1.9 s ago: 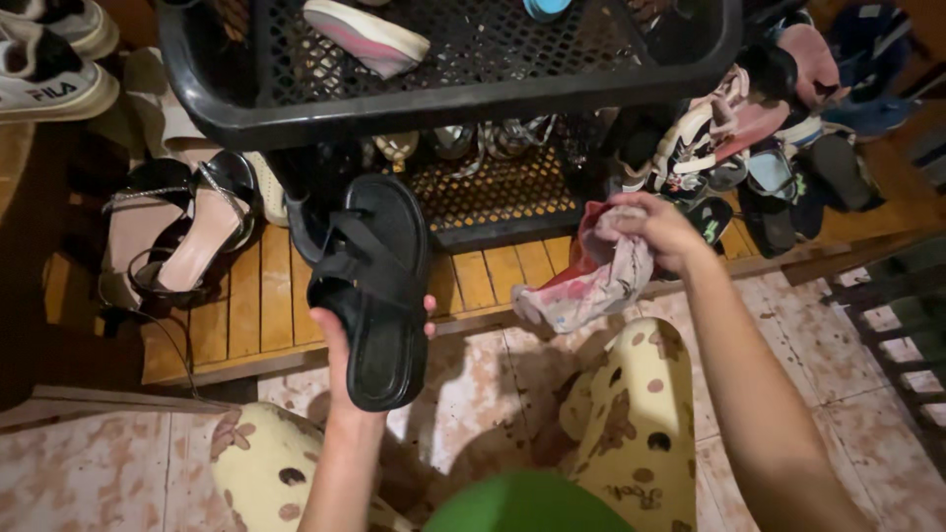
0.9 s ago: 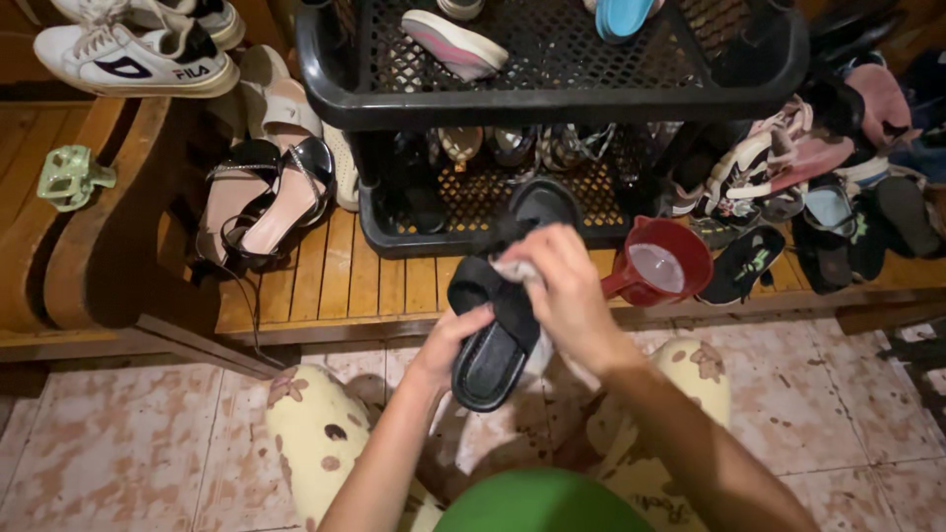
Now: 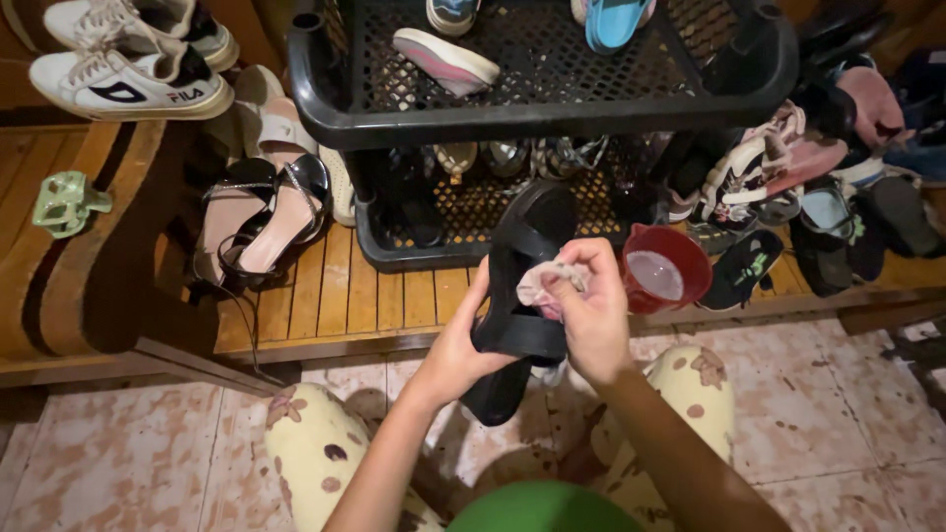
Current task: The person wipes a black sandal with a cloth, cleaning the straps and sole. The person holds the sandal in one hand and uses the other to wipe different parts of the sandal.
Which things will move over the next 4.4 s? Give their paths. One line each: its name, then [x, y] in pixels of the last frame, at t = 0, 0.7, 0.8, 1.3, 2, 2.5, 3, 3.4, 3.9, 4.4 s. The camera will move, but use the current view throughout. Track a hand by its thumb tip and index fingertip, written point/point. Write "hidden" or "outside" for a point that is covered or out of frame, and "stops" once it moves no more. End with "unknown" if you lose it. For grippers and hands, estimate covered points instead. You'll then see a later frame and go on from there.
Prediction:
black strappy sandal: [517, 299] [515, 290] [515, 289] [519, 291] [509, 242] [503, 225] [494, 227] [490, 224] [489, 220] [494, 216]
pale pink-stained cloth: [551, 288] [568, 252] [572, 253] [554, 290] [546, 339] [544, 368] [542, 373] [531, 358] [541, 374] [539, 373]
left hand: [521, 358]/[489, 259] [540, 354]/[486, 241] [536, 350]/[490, 240] [537, 351]/[490, 246] [534, 305]/[479, 216] [520, 298]/[471, 207] [501, 297]/[466, 225] [507, 288]/[462, 221] [507, 289]/[467, 220] [506, 290]/[470, 219]
right hand: [552, 275]/[562, 264] [552, 232]/[571, 223] [554, 229]/[574, 222] [555, 257]/[562, 247] [527, 270]/[548, 256] [516, 322]/[512, 299] [516, 285]/[520, 268] [512, 290]/[511, 276] [520, 266]/[522, 256] [525, 279]/[525, 264]

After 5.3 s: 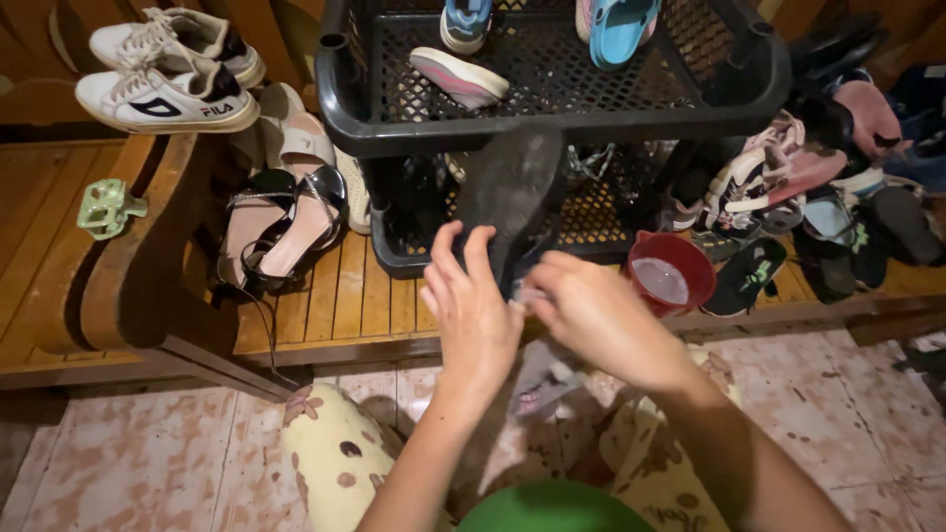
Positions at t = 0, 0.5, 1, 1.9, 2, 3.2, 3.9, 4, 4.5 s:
black strappy sandal: [508, 225] [500, 216] [506, 222] [500, 216] [501, 216] [529, 242] [522, 277] stops
pale pink-stained cloth: [542, 372] [546, 354] [554, 359] [551, 360] [551, 371] [586, 349] [599, 342] [618, 333] [541, 243]
left hand: [513, 292]/[481, 226] [517, 295]/[469, 221] [522, 292]/[466, 222] [518, 288]/[471, 221] [517, 290]/[473, 223] [544, 304]/[487, 232] [519, 337]/[507, 261] [503, 334]/[507, 264] [510, 322]/[523, 272]
right hand: [536, 300]/[535, 287] [541, 288]/[536, 277] [560, 284]/[557, 274] [538, 261]/[540, 250] [532, 271]/[529, 261] [582, 222]/[588, 213] [614, 282]/[606, 269] [627, 260]/[616, 246] [552, 295]/[540, 223]

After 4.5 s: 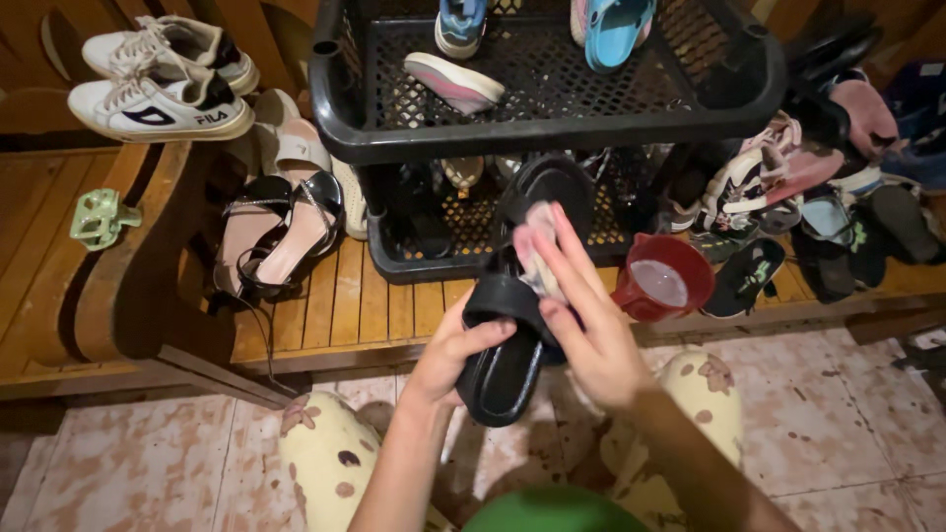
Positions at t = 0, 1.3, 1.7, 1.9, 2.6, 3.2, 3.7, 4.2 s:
black strappy sandal: [520, 288] [504, 261] [514, 279] [521, 290] [509, 294] [504, 293] [513, 286] [516, 297]
pale pink-stained cloth: [538, 251] [579, 318] [569, 306] [564, 293] [525, 339] [480, 327] [484, 305] [490, 311]
left hand: [508, 330]/[520, 279] [522, 308]/[485, 238] [527, 314]/[471, 243] [511, 326]/[479, 280] [475, 298]/[489, 290] [424, 287]/[488, 287] [437, 283]/[498, 281] [441, 284]/[502, 291]
right hand: [550, 303]/[536, 232] [585, 279]/[570, 261] [570, 250]/[560, 250] [564, 258]/[557, 255] [537, 301]/[535, 296] [494, 334]/[472, 304] [491, 286]/[484, 282] [502, 340]/[488, 323]

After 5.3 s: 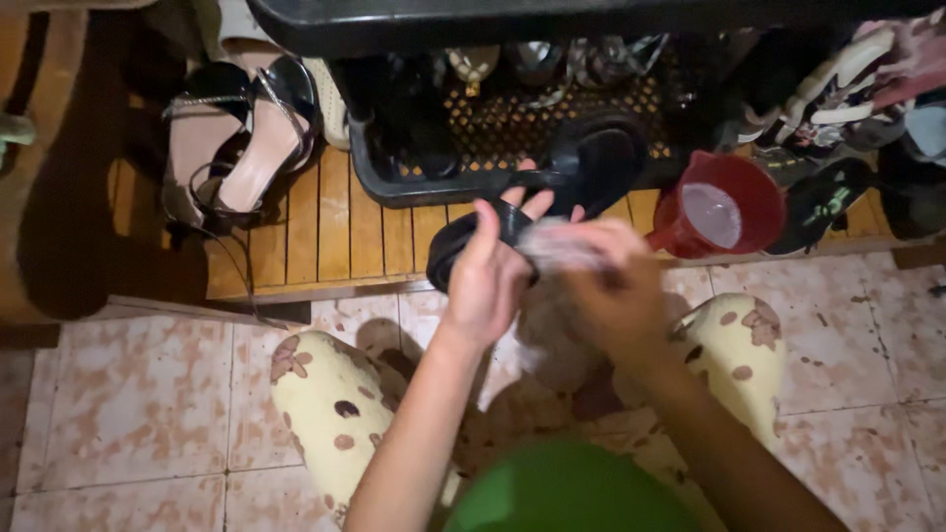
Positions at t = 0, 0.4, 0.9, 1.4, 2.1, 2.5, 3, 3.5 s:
black strappy sandal: [540, 199] [545, 196] [592, 185] [566, 168] [528, 165] [531, 194] [550, 235] [545, 247]
pale pink-stained cloth: [557, 266] [565, 283] [585, 286] [555, 262] [560, 298] [576, 282] [580, 218] [600, 203]
left hand: [474, 202]/[532, 173] [417, 222]/[546, 161] [453, 196]/[576, 152] [487, 209]/[560, 136] [449, 221]/[497, 133] [457, 231]/[493, 146] [498, 247]/[546, 185] [479, 250]/[545, 201]
right hand: [562, 258]/[558, 232] [570, 252]/[571, 233] [587, 297]/[587, 277] [562, 257]/[559, 241] [553, 279]/[552, 260] [576, 253]/[590, 236] [565, 215]/[580, 202] [584, 194]/[598, 172]

